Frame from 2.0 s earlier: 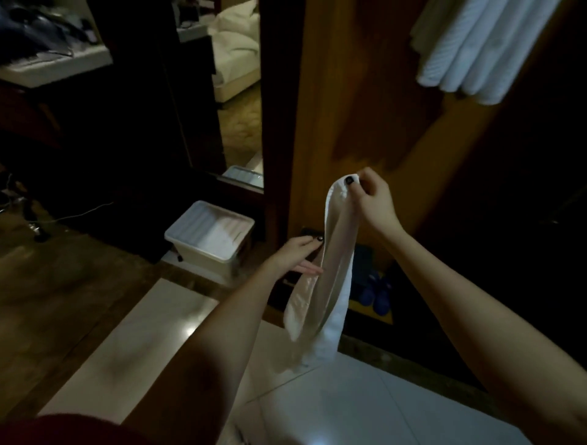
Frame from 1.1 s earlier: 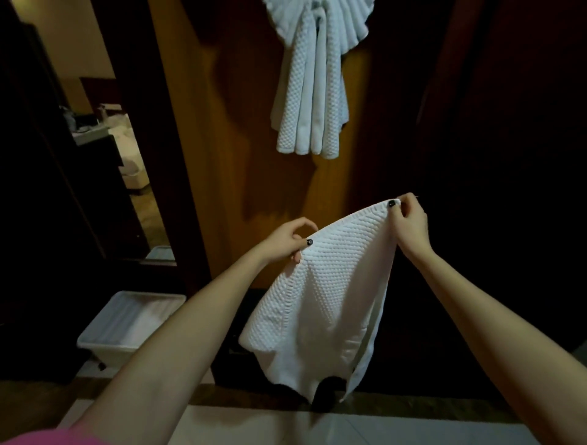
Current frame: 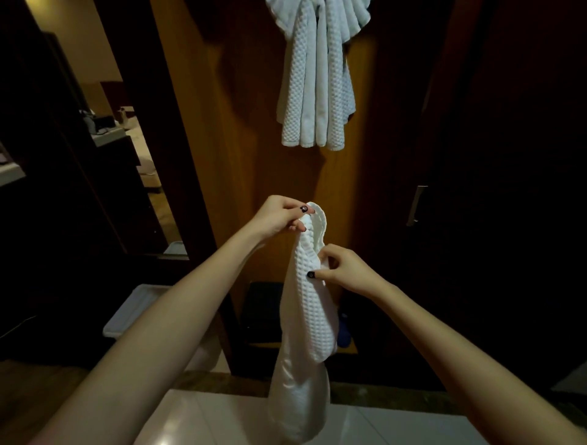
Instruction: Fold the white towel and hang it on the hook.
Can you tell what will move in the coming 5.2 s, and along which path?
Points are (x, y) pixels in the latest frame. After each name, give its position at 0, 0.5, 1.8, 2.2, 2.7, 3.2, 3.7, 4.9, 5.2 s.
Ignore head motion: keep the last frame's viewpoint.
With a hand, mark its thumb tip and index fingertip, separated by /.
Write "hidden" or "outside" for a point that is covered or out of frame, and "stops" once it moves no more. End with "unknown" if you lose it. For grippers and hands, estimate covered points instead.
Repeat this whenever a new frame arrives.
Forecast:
white textured hand towel: (305, 321) (301, 307) (313, 317) (326, 303) (340, 328) (329, 329) (325, 307) (340, 308) (329, 301)
left hand: (301, 211)/(310, 213) (262, 205)/(270, 210) (293, 243)/(289, 244) (320, 249)/(317, 255) (337, 259)/(331, 266) (332, 251)/(327, 258) (293, 255)/(286, 263) (333, 241)/(327, 240) (340, 242)/(320, 235)
right hand: (307, 274)/(319, 270) (312, 269)/(319, 279) (331, 253)/(337, 264) (324, 252)/(335, 261) (348, 256)/(355, 261) (346, 254)/(347, 249) (333, 237)/(335, 240) (371, 229)/(371, 228) (369, 237)/(365, 233)

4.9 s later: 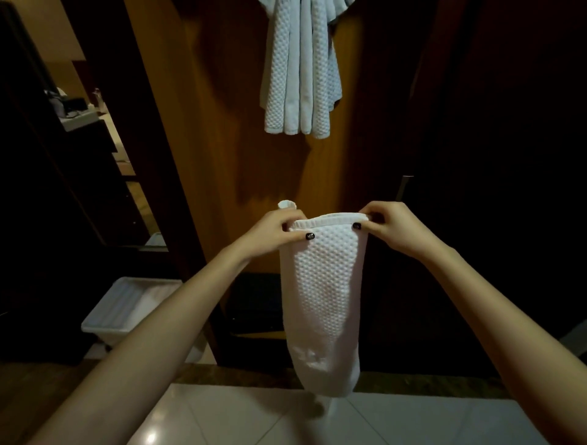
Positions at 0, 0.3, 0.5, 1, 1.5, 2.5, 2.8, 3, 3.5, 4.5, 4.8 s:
white textured hand towel: (322, 303) (311, 297) (298, 296) (290, 301) (283, 294) (311, 298) (301, 304) (293, 299) (311, 291) (320, 301) (325, 277)
left hand: (315, 234)/(309, 233) (322, 236)/(301, 229) (311, 217)/(294, 213) (288, 212)/(267, 214) (281, 200)/(272, 191) (277, 207)/(283, 199) (286, 203)/(272, 208) (292, 212)/(294, 202) (304, 225)/(281, 223) (289, 215)/(281, 219) (305, 201)/(295, 203)
right hand: (354, 221)/(355, 221) (353, 229)/(348, 226) (340, 215)/(341, 221) (313, 197)/(317, 202) (320, 196)/(313, 194) (344, 194)/(342, 193) (346, 194)/(339, 197) (334, 194)/(323, 198) (340, 197)/(330, 198) (341, 206)/(331, 207) (358, 192)/(350, 191)

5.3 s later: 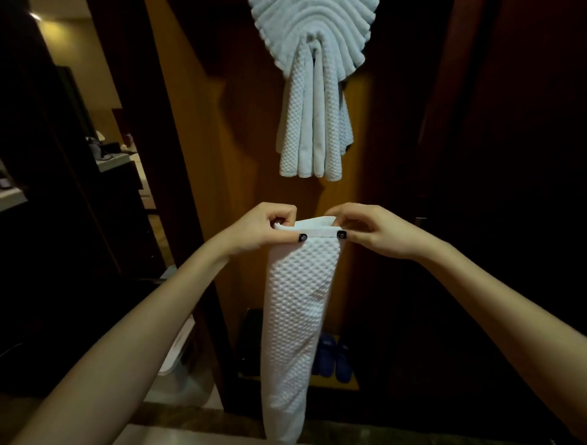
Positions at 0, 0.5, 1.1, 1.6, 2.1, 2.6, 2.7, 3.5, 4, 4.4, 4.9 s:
white textured hand towel: (295, 326) (303, 326) (331, 273) (301, 261) (302, 247) (297, 252) (297, 260) (307, 284) (309, 265) (307, 255) (304, 248)
left hand: (307, 238)/(281, 232) (286, 212)/(280, 190) (326, 188)/(331, 165) (296, 150)/(299, 126) (282, 124)/(285, 96) (262, 124)/(263, 94) (256, 131)/(255, 107) (300, 226)/(297, 201) (298, 181)/(293, 155) (297, 171)/(284, 145) (277, 160)/(263, 136)
right hand: (337, 232)/(331, 234) (327, 209)/(320, 193) (373, 142)/(378, 138) (317, 242)/(326, 246) (314, 233)/(308, 236) (316, 221)/(308, 230) (314, 220)/(311, 226) (336, 201)/(327, 208) (333, 234)/(334, 236) (336, 238)/(342, 232) (326, 259)/(330, 248)

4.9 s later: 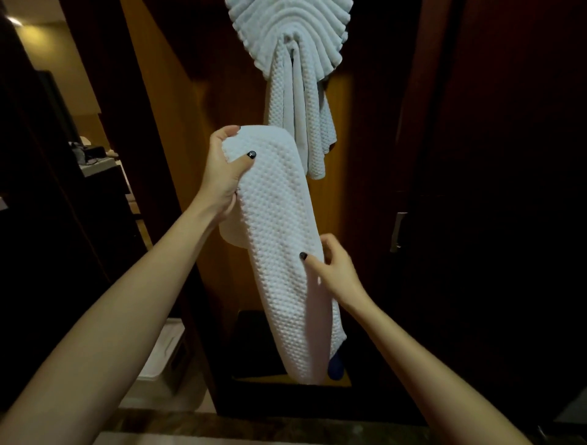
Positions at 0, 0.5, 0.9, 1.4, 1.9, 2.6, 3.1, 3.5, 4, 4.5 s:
white textured hand towel: (283, 243) (275, 235) (281, 234) (281, 239) (278, 235) (286, 255) (299, 260) (322, 265) (311, 255) (318, 236)
left hand: (253, 157)/(238, 134) (247, 157)/(231, 134) (240, 152)/(224, 129) (240, 155)/(226, 134) (245, 159)/(235, 137) (261, 164)/(254, 138) (267, 173)/(265, 155) (283, 177)/(285, 160) (282, 172)/(280, 160) (270, 173)/(266, 155)
right hand: (304, 253)/(308, 242) (306, 293)/(317, 298) (323, 312)/(328, 319) (327, 327)/(350, 338) (326, 318)/(337, 295) (301, 210)/(297, 213) (300, 211)/(300, 213) (312, 203)/(313, 207) (314, 235)/(312, 229) (325, 207)/(346, 228)

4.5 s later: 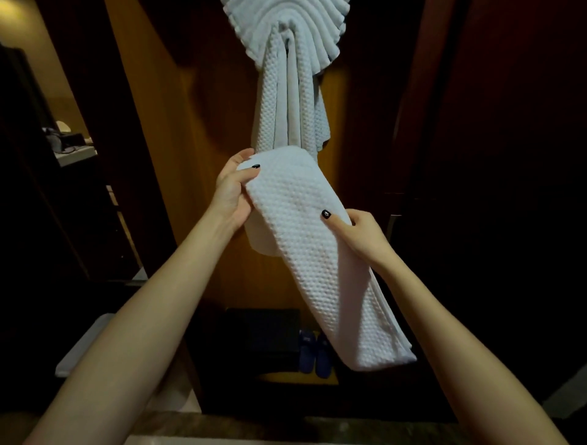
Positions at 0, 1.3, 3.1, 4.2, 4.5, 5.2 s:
white textured hand towel: (312, 243) (259, 15) outside outside outside outside
left hand: (261, 174)/(257, 154) (206, 9)/outside outside outside outside outside
right hand: (320, 212)/(341, 235) outside/(329, 39) outside outside outside outside

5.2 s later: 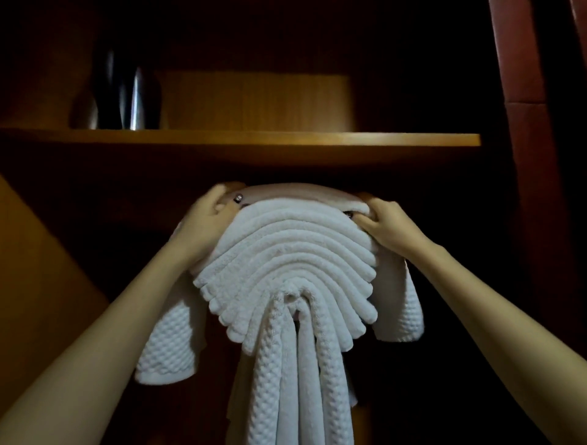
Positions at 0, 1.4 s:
left hand: (239, 197)/(246, 188) (245, 215)/(248, 209)
right hand: (353, 214)/(358, 218) (347, 217)/(344, 219)

